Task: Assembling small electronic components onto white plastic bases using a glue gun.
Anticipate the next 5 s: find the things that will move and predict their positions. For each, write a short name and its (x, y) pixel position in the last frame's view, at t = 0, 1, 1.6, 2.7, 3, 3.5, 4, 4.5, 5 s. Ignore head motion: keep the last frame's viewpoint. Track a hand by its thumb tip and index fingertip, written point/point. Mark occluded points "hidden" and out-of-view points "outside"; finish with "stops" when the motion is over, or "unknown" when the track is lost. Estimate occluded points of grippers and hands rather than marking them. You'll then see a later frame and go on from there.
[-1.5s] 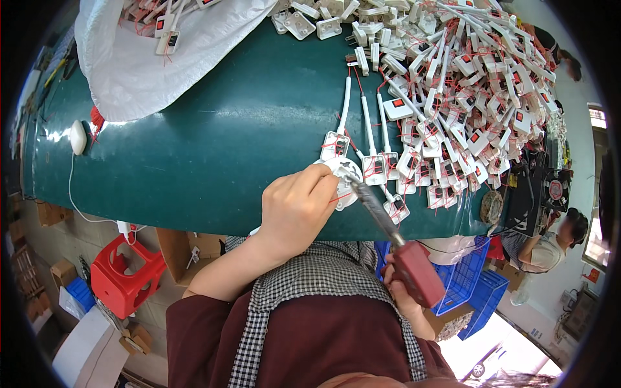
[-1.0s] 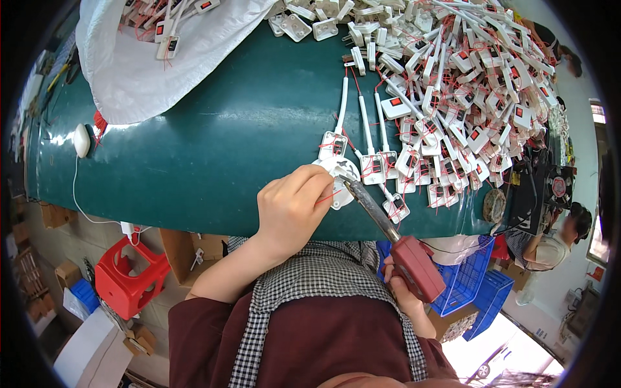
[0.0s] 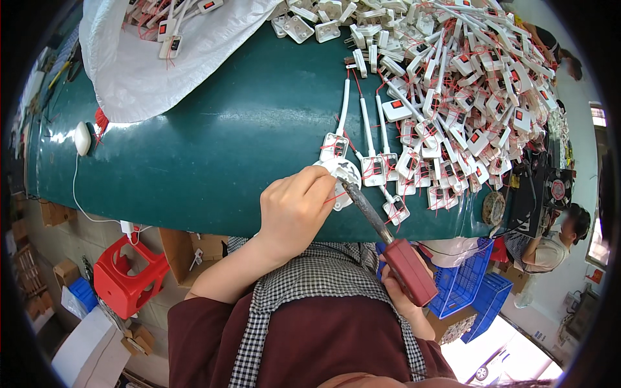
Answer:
dark red soldering gun: (400, 256) (345, 145) (348, 154) (412, 264) (410, 261) (411, 260) (413, 257) (455, 266) (482, 256)
white switch housing with stem and red wires: hidden hidden hidden (247, 210) (249, 207) (250, 207) (250, 207) (255, 205) (323, 186)
white plastic plug base: (342, 187) (327, 187) hidden (341, 181) (344, 180) (344, 178) (344, 178) (352, 182) (340, 183)
left hand: (325, 190)/(328, 186) (310, 176)/(312, 172) (314, 181)/(312, 177) (329, 191)/(326, 190) (328, 191)/(327, 190) (330, 191)/(328, 190) (329, 191)/(327, 190) (335, 192)/(333, 188) (320, 189)/(324, 175)
right hand: (377, 279)/(394, 245) (333, 205)/(358, 124) (313, 196)/(374, 137) (388, 290)/(399, 260) (389, 291)/(403, 251) (388, 288)/(404, 256) (392, 292)/(409, 250) (439, 300)/(443, 255) (487, 262)/(489, 249)

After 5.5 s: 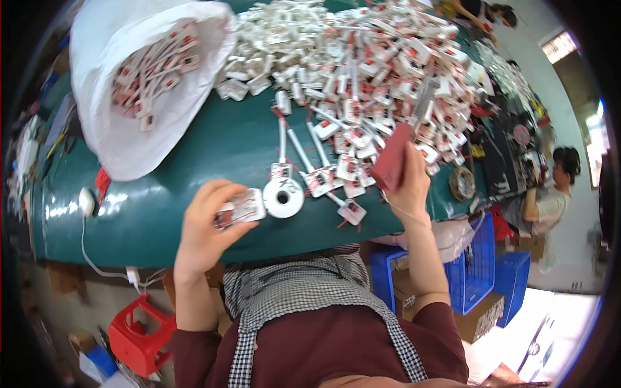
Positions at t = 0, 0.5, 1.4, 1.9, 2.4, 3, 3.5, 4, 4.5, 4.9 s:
dark red soldering gun: (398, 145) (379, 141) (431, 215) (416, 217) (323, 209) (332, 191) (383, 233) (369, 245) (369, 247) (371, 253)
white switch housing with stem and red wires: (231, 212) (173, 296) hidden hidden hidden hidden hidden hidden hidden hidden
white plastic plug base: (251, 204) (171, 286) hidden hidden hidden hidden hidden hidden hidden hidden
white switch housing with stem and red wires: hidden hidden (387, 213) (370, 220) (298, 241) (282, 233) (217, 224) stops
left hand: (244, 227)/(237, 196) (170, 237)/(159, 220) (270, 185)/(277, 178) (278, 193)/(284, 190) (309, 234)/(315, 191) (297, 239)/(298, 238) (277, 200)/(277, 196) stops
right hand: (389, 173)/(407, 142) (379, 167)/(386, 132) (388, 233)/(443, 210) (370, 239)/(433, 209) (317, 261)/(332, 187) (303, 239)/(338, 172) (359, 277)/(363, 233) (352, 277)/(357, 240) (350, 279)/(358, 244) (348, 285)/(360, 251)

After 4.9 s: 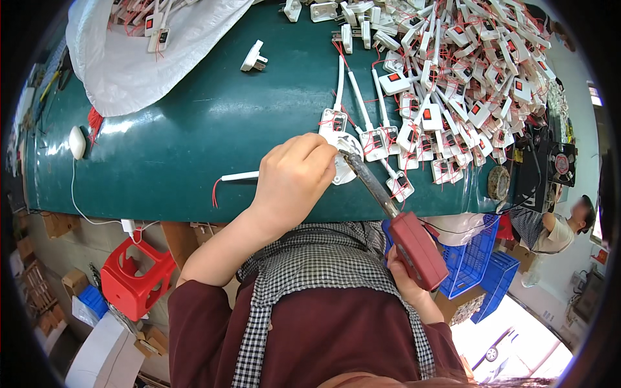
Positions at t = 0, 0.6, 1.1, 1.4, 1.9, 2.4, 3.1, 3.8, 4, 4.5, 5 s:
dark red soldering gun: (408, 235) (410, 235) (409, 235) (423, 237) (414, 162) (343, 152) (387, 130) (381, 130) (386, 132) (449, 229) (445, 218)
white switch housing with stem and red wires: (244, 176) (247, 178) (246, 180) (246, 179) (237, 188) (306, 137) (334, 173) (338, 158) (337, 156) (324, 164) (329, 164)
white plastic plug base: (343, 163) (343, 163) (343, 163) (343, 163) (348, 160) (322, 162) (354, 157) (352, 151) (353, 152) (344, 155) (344, 153)
left hand: (327, 159)/(329, 153) (327, 160)/(329, 154) (325, 161)/(328, 156) (327, 161)/(329, 156) (326, 157)/(326, 149) (335, 143)/(325, 143) (334, 170)/(334, 163) (330, 169)/(331, 163) (331, 168)/(330, 163) (334, 171)/(331, 170) (336, 171)/(332, 171)
right hand: (377, 263)/(398, 230) (378, 265)/(399, 230) (376, 267)/(400, 229) (385, 267)/(404, 233) (365, 209)/(406, 150) (326, 181)/(378, 145) (343, 173)/(394, 119) (340, 171)/(397, 114) (345, 177)/(409, 121) (435, 261)/(433, 221) (427, 246)/(434, 212)

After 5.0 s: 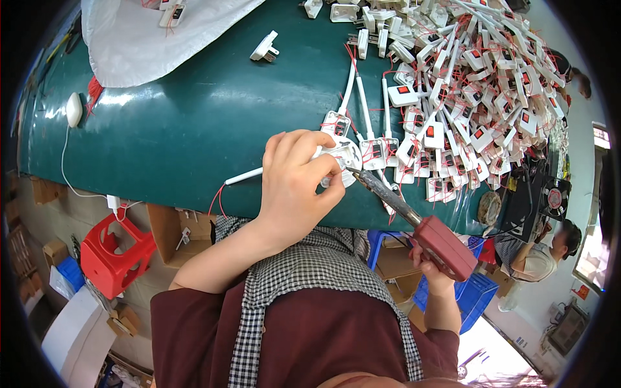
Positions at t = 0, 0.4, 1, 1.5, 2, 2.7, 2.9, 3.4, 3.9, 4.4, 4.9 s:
dark red soldering gun: (433, 236) (435, 232) (436, 229) (452, 237) (513, 253) (534, 292) (499, 255) (399, 186) (449, 271) (457, 255) (458, 255)
white switch housing with stem and red wires: (325, 167) (326, 165) (328, 163) (327, 162) (305, 162) (326, 165) (196, 192) (178, 244) hidden hidden hidden
white plastic plug base: (343, 158) (343, 157) (345, 156) (343, 156) (324, 159) (341, 161) (210, 181) (180, 238) hidden hidden hidden
white plastic plug base: (265, 47) (265, 47) (265, 47) (265, 47) (265, 47) (265, 47) (265, 47) (265, 47) (258, 61) (322, 147) (320, 145)
white switch housing with stem and red wires: (392, 201) (392, 201) (392, 201) (392, 201) (392, 201) (392, 201) (392, 201) (385, 179) (420, 252) (427, 237) (430, 237)
left hand: (331, 175)/(328, 175) (334, 175)/(328, 175) (334, 175)/(329, 176) (331, 175)/(327, 175) (315, 174)/(312, 171) (331, 182)/(335, 151) (211, 212)/(201, 175) (198, 159)/(191, 147) (245, 62)/(257, 56) (322, 150)/(316, 140) (316, 143)/(312, 139)
right hand: (411, 261)/(423, 228) (420, 264)/(429, 221) (418, 265)/(431, 220) (426, 261)/(441, 228) (504, 258)/(509, 249) (517, 307)/(535, 277) (447, 263)/(500, 244) (384, 209)/(413, 186) (410, 265)/(460, 269) (412, 250)/(471, 258) (412, 250)/(472, 257)

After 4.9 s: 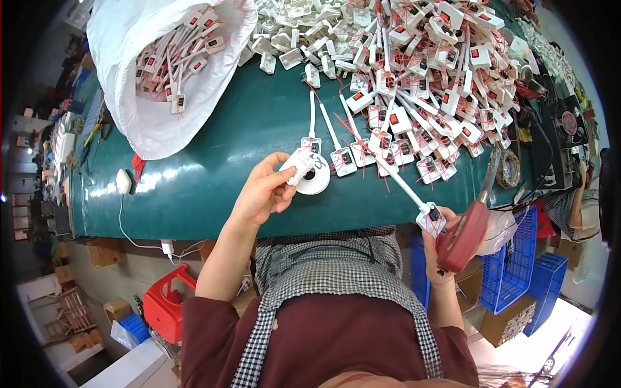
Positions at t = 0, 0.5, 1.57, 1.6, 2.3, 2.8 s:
dark red soldering gun: (469, 225) (466, 224) (375, 170) (374, 169) (409, 205) (404, 227)
white switch housing with stem and red wires: (426, 214) (424, 214) (306, 214) (306, 214) (225, 201) hidden
left hand: (293, 165)/(294, 164) (296, 169)/(303, 153) (324, 222)/(332, 191) (323, 220)/(332, 195) (299, 172)/(299, 169) (303, 175)/(301, 171)
right hand: (419, 235)/(485, 222) (416, 234)/(483, 222) (335, 220)/(382, 148) (335, 219)/(383, 149) (380, 252)/(388, 205) (380, 266)/(389, 222)

